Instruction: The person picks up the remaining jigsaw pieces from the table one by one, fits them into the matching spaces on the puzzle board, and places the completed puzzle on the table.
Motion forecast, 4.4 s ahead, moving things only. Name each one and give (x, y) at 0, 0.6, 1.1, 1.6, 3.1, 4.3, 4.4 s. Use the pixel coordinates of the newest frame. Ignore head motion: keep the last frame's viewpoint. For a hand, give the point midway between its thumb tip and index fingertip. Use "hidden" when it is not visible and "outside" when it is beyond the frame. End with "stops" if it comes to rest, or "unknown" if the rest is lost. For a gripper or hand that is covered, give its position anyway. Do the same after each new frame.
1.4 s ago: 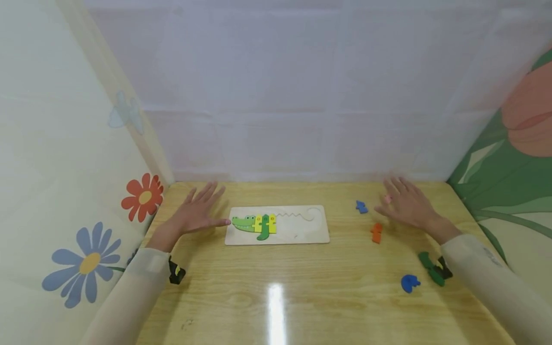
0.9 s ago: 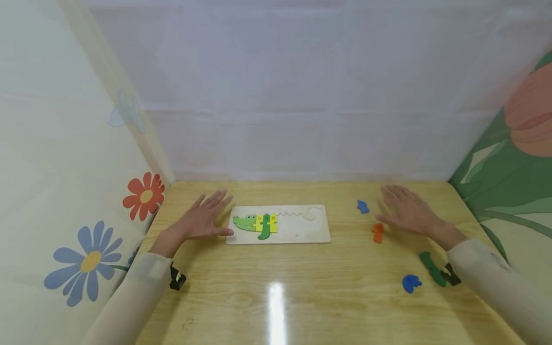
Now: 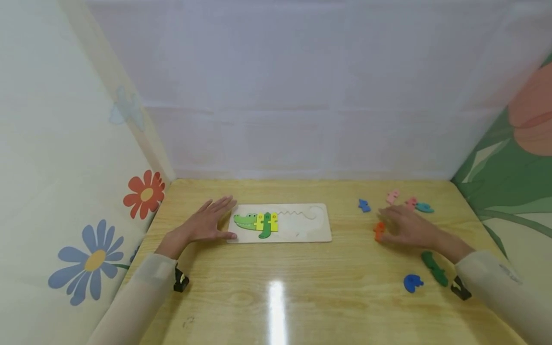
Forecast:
orange jigsaw piece: (379, 231) (379, 231) (379, 231) (379, 232) (355, 218) (330, 215) (328, 215)
right hand: (370, 225) (368, 231) (368, 233) (368, 233) (344, 219) (318, 217) (316, 216)

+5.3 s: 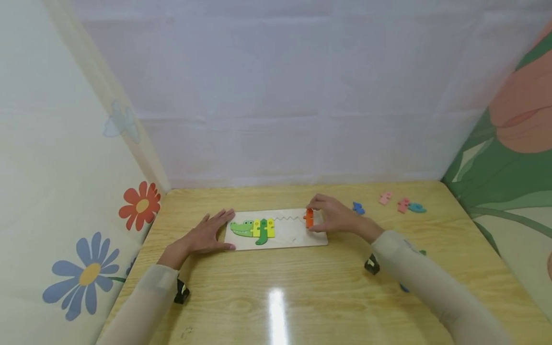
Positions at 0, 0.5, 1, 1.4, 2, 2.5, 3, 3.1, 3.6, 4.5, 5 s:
orange jigsaw piece: (309, 218) (303, 219) (295, 221) (291, 222) (285, 225) (282, 226) (279, 226) stops
right hand: (298, 220) (291, 221) (283, 222) (280, 223) (273, 226) (270, 227) (268, 227) stops

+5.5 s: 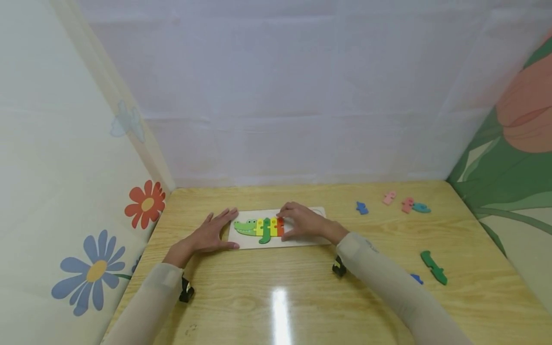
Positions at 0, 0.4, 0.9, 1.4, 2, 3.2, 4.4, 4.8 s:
right hand: (269, 228) (272, 226) (278, 224) (287, 223) (301, 219) (326, 209) (354, 200) (364, 197)

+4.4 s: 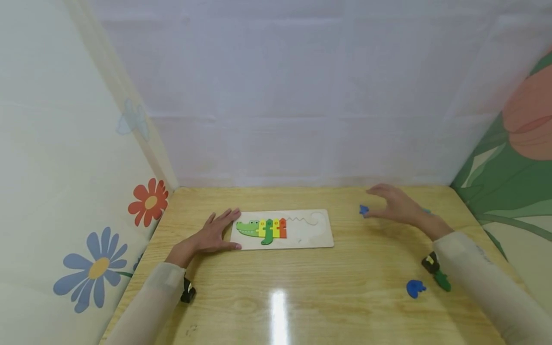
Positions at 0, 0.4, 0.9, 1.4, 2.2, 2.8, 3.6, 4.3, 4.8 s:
right hand: (357, 203) (367, 200) (375, 200) (378, 200) (381, 201) (382, 202) (380, 202) stops

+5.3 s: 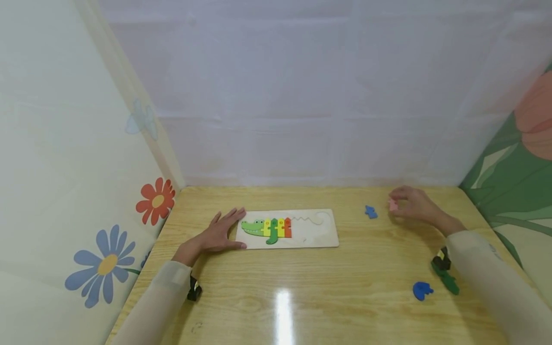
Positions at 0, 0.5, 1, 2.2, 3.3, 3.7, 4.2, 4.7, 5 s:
light pink jigsaw piece: (392, 205) (389, 205) (386, 205) (370, 211) (353, 215) (345, 217) (335, 217) (325, 220) (321, 221)
right hand: (382, 204) (378, 204) (375, 205) (359, 210) (342, 213) (334, 215) (324, 216) (313, 217) (309, 219)

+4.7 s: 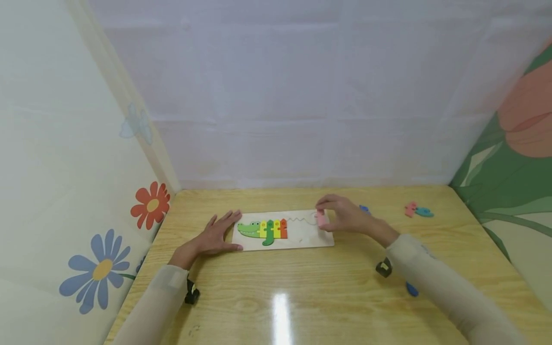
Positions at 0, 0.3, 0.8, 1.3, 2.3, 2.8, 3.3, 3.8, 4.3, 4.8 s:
light pink jigsaw piece: (321, 219) (317, 221) (310, 222) (303, 225) (295, 229) stops
right hand: (309, 218) (305, 219) (298, 223) (291, 225) (282, 228) stops

